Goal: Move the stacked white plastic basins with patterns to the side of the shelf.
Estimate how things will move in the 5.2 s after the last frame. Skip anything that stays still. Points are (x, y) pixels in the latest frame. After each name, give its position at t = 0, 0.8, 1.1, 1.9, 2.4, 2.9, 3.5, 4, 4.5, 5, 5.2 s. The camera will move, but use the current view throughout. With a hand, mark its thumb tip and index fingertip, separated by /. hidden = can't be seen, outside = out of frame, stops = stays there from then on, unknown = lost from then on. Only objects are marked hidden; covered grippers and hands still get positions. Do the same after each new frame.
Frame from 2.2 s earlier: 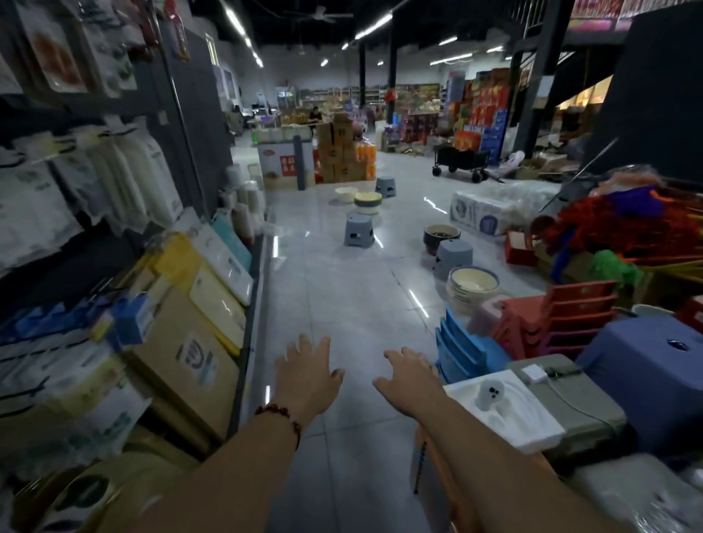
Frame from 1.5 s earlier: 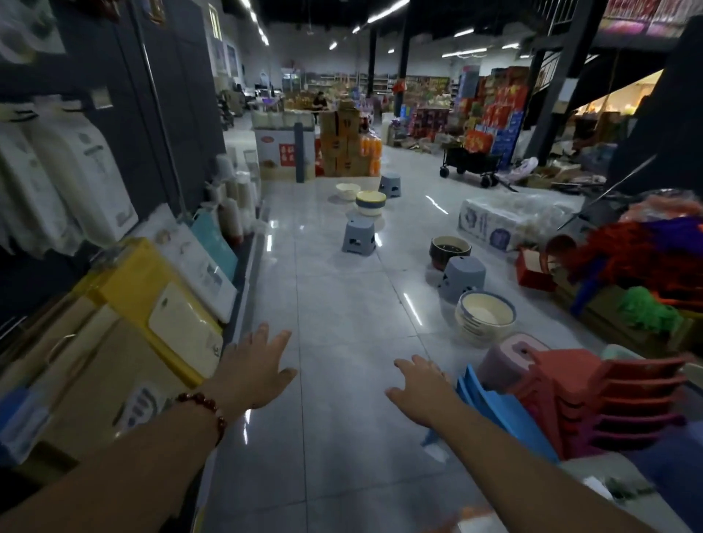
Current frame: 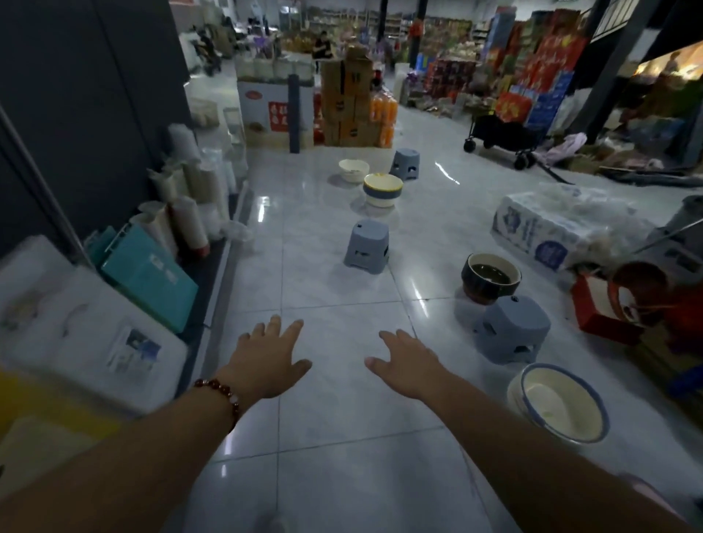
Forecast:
left hand: (312, 358)/(298, 314) (381, 222)/(380, 204) (399, 193)/(395, 179) (394, 170)/(392, 162) (411, 163)/(407, 159) (411, 154)/(405, 150) (400, 137)/(393, 136) (394, 134)/(388, 134) (379, 147)/(375, 149) (371, 177)/(362, 178) (369, 186)/(366, 190)
right hand: (365, 356)/(383, 329) (415, 229)/(427, 227) (429, 198)/(438, 197) (418, 164)/(425, 166) (436, 161)/(440, 164) (425, 147)/(427, 149) (418, 138)/(420, 142) (407, 134)/(409, 137) (398, 144)/(401, 148) (397, 176)/(403, 181) (396, 185)/(400, 191)

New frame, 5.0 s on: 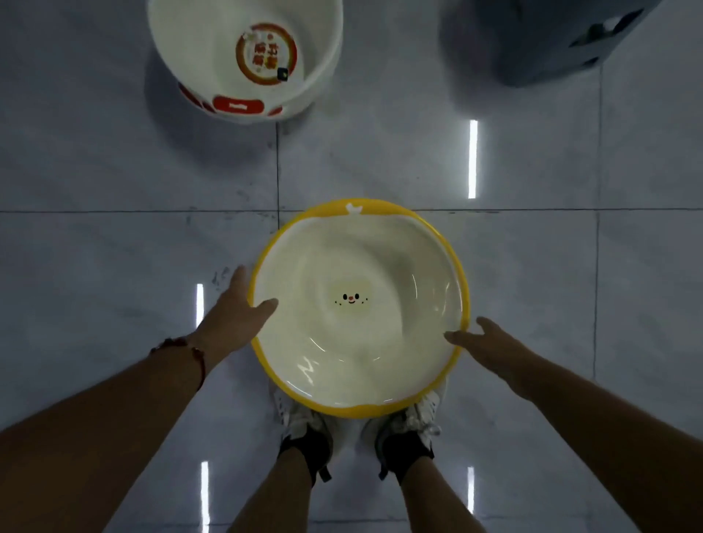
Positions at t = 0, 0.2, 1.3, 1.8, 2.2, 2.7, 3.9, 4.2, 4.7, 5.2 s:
left hand: (279, 298)/(241, 265) (281, 309)/(271, 305) unknown
right hand: (446, 333)/(475, 319) (429, 329)/(443, 333) unknown

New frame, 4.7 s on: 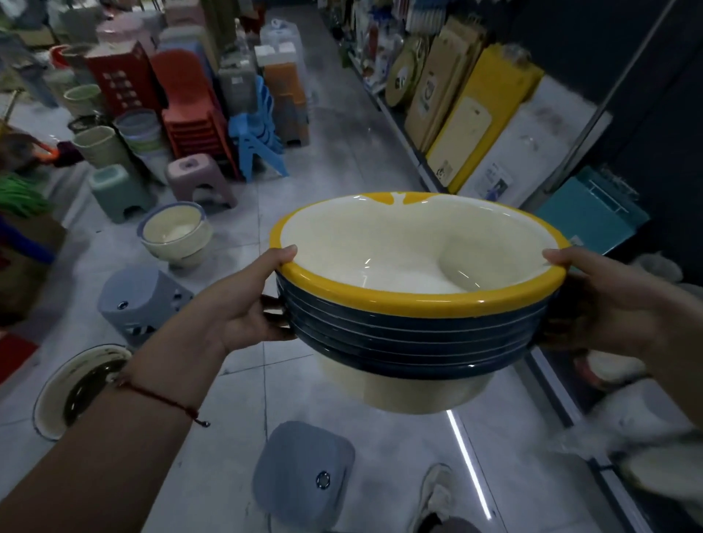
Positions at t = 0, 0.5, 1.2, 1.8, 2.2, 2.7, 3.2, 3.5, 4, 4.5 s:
stack of white basins with yellow and blue rims: (417, 299) (448, 180) (384, 88) (385, 43) (364, 27) (340, 13) (340, 3) outside outside outside
left hand: (299, 252)/(293, 264) (365, 144)/(349, 199) (330, 59)/(325, 96) (342, 25)/(337, 54) (323, 20)/(322, 37) (305, 6)/(304, 21) outside/(309, 8) outside outside outside
right hand: (532, 261)/(523, 277) (524, 127)/(520, 150) (434, 58)/(436, 76) (419, 14)/(420, 31) (396, 1)/(399, 19) outside/(373, 10) outside outside outside outside

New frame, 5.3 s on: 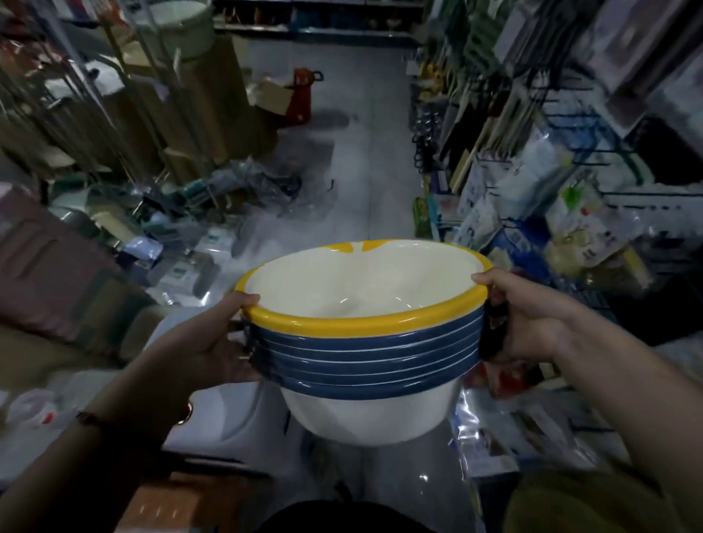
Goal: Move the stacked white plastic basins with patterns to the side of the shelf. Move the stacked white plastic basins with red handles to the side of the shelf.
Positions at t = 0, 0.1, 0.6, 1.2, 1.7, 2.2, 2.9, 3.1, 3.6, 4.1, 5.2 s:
stack of white basins with yellow and blue rims: (366, 336) (363, 290) (367, 173) (323, 137) (249, 164) (224, 232) (260, 293) (261, 293) (226, 230) hidden hidden
left hand: (266, 301)/(269, 326) (272, 261)/(275, 284) (300, 170)/(297, 196) (264, 161)/(272, 167) (211, 197)/(214, 206) (208, 267)/(212, 271) (277, 322)/(273, 331) (275, 321)/(270, 333) (191, 223)/(176, 240) (30, 91)/outside (339, 389)/(355, 476)
right hand: (462, 282)/(466, 306) (454, 245)/(466, 268) unknown

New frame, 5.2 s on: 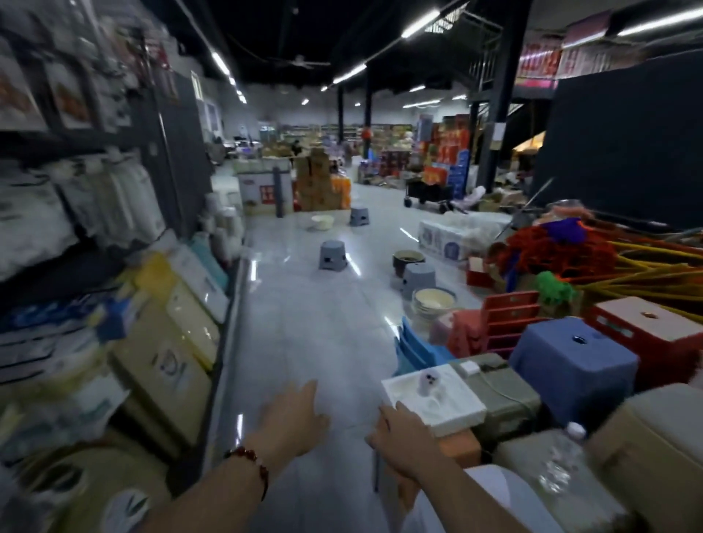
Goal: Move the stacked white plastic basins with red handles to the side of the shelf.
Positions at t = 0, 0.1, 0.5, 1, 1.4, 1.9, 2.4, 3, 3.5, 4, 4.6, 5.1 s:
left hand: (329, 413)/(311, 381) (314, 388)/(300, 359) (286, 362)/(273, 346) (290, 284)/(276, 271) (266, 259)/(261, 249) (290, 226)/(287, 219) (292, 210)/(288, 206) (289, 201)/(287, 198) (296, 191)/(293, 189) (295, 192)/(292, 190) (290, 189)/(289, 187) (295, 182)/(293, 180)
right hand: (364, 433)/(377, 416) (349, 415)/(357, 397) (325, 360)/(337, 345) (313, 298)/(323, 291) (293, 253)/(299, 250) (310, 221)/(316, 218) (315, 206)/(318, 205) (311, 198)/(315, 196) (318, 190)/(322, 187) (309, 190)/(313, 188) (305, 190)/(310, 189) (309, 184)/(312, 183)

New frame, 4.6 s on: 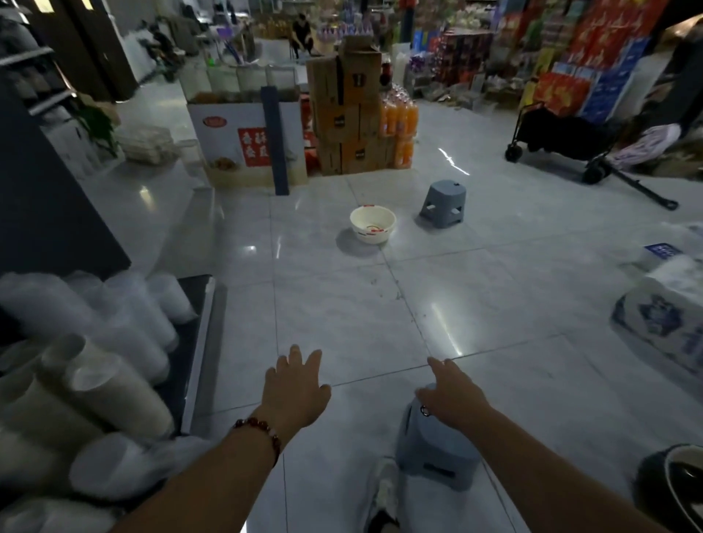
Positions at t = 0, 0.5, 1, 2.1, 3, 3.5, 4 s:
stack of white basins with red handles: (373, 224) (373, 224) (373, 224) (373, 224) (373, 224) (377, 225) (405, 168)
left hand: (328, 381)/(316, 345) (335, 252)/(326, 232) (325, 216)/(318, 205) (347, 148)/(346, 143) (356, 205)/(355, 204) (358, 218)/(356, 220) (393, 153)/(390, 161)
right hand: (416, 387)/(430, 355) (397, 258)/(405, 241) (373, 212)/(378, 202) (375, 152)/(381, 149) (375, 213)/(381, 219) (380, 228)/(381, 232) (409, 166)/(411, 170)

